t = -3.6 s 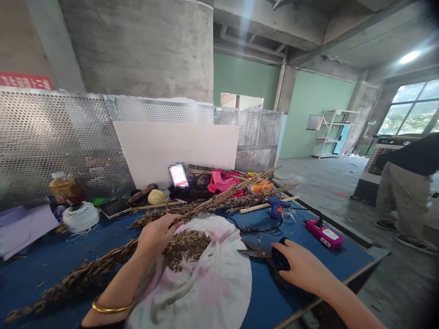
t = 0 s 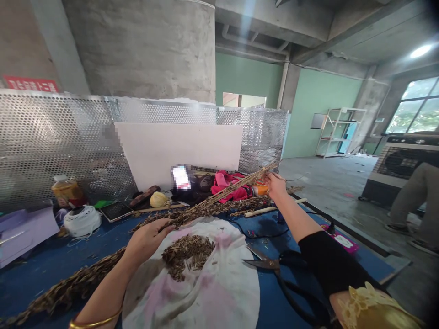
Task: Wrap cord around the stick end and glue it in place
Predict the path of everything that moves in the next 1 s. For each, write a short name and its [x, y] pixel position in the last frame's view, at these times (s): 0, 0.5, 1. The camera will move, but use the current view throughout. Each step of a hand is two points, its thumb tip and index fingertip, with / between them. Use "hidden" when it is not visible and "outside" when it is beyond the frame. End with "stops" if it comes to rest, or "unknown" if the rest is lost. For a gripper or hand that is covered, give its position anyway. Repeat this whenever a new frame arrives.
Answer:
single thin dried stalk: [223, 194] [230, 189] [239, 183]
right hand: [270, 169]/[267, 168] [289, 155]/[286, 155] [294, 136]/[291, 139]

